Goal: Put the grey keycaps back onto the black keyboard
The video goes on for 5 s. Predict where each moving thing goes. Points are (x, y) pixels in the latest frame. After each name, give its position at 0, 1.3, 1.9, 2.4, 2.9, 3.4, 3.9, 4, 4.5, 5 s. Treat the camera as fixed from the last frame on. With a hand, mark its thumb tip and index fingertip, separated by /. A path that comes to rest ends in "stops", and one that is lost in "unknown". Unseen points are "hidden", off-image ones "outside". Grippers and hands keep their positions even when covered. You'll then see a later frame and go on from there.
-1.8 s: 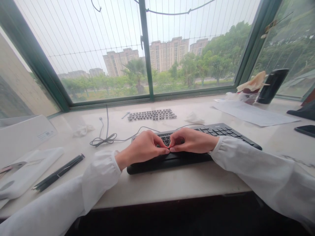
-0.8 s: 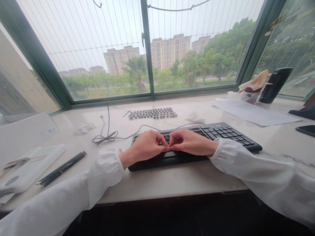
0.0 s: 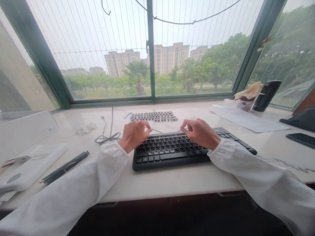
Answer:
grey keycap: hidden (155, 119) (177, 130) (178, 147) stops
left hand: (152, 129)/(149, 130) (147, 126)/(143, 132) (151, 127)/(144, 137) (162, 139)/(158, 143) (167, 148)/(173, 144) (169, 153)/(176, 151) (170, 153)/(176, 152) (170, 152)/(176, 152) (170, 154)/(175, 154) (169, 154)/(177, 152)
right hand: (182, 129)/(183, 130) (156, 120)/(156, 119) (178, 134)/(178, 132) (181, 151)/(178, 147) (179, 153)/(178, 148) (179, 152)/(179, 150) (180, 149)/(180, 151) (180, 149)/(182, 152) (179, 150)/(180, 151) (179, 151)/(180, 150)

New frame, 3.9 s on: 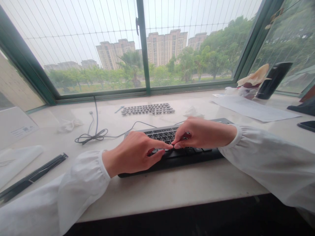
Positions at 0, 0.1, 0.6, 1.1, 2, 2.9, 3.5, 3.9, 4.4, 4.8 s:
left hand: (163, 152)/(171, 149) (163, 151)/(171, 150) (163, 153)/(170, 153) (162, 153)/(173, 150) (168, 154)/(166, 158) (169, 155)/(167, 157) (169, 154)/(169, 154) (173, 149)/(166, 154) (175, 147)/(168, 149) (175, 148)/(170, 147)

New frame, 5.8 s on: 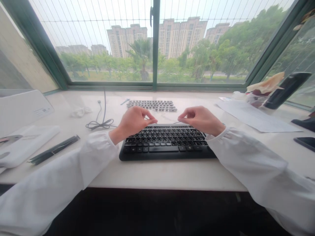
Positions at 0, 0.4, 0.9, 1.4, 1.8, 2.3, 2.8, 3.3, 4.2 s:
grey keycap: hidden hidden hidden (154, 109) (162, 112) (170, 137) (171, 138) (172, 139) (171, 141)
left hand: (158, 120)/(153, 120) (145, 116)/(134, 117) (148, 111)/(143, 113) (157, 110)/(155, 109) (167, 115)/(162, 113) (177, 142)/(168, 139) (175, 142)/(170, 140) stops
right hand: (178, 119)/(180, 120) (178, 119)/(186, 119) (182, 112)/(187, 117) (181, 114)/(185, 119) (179, 115)/(183, 121) (175, 137)/(177, 137) (176, 140)/(176, 139) (176, 142)/(177, 141) (176, 144)/(176, 141)

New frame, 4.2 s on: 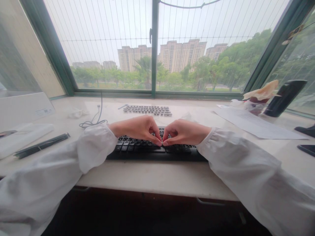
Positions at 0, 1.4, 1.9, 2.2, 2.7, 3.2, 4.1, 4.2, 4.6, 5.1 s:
left hand: (161, 145)/(158, 144) (162, 145)/(159, 144) (163, 145)/(159, 144) (161, 146)/(158, 141) (161, 147)/(153, 134) (151, 121)/(139, 115) (139, 109)/(136, 112) (139, 109)/(136, 113) (139, 109)/(137, 111) (138, 108)/(137, 110)
right hand: (164, 145)/(166, 143) (164, 146)/(166, 143) (166, 145)/(166, 143) (165, 145)/(167, 141) (164, 146)/(166, 143) (172, 119)/(176, 120) (174, 117)/(184, 122) (171, 117)/(178, 120) (157, 113)/(158, 112) (156, 114)/(156, 114)

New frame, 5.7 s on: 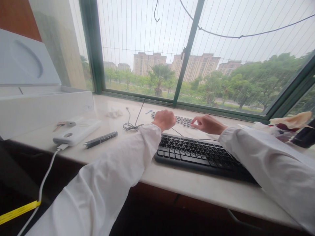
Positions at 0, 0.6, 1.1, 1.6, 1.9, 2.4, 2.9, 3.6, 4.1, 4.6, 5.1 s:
grey keycap: (192, 125) (209, 138) (210, 140) (207, 141) (206, 143) (208, 155) stops
left hand: (174, 117)/(170, 120) (203, 129)/(194, 137) (214, 139)/(202, 144) (210, 140)/(201, 143) (209, 143)/(200, 146) (208, 146)/(202, 147) (207, 155)/(206, 155) (212, 158)/(205, 156) stops
right hand: (191, 125)/(192, 125) (211, 141)/(208, 135) (211, 142)/(209, 138) (210, 145)/(208, 138) (209, 146)/(206, 142) (212, 159)/(208, 156) stops

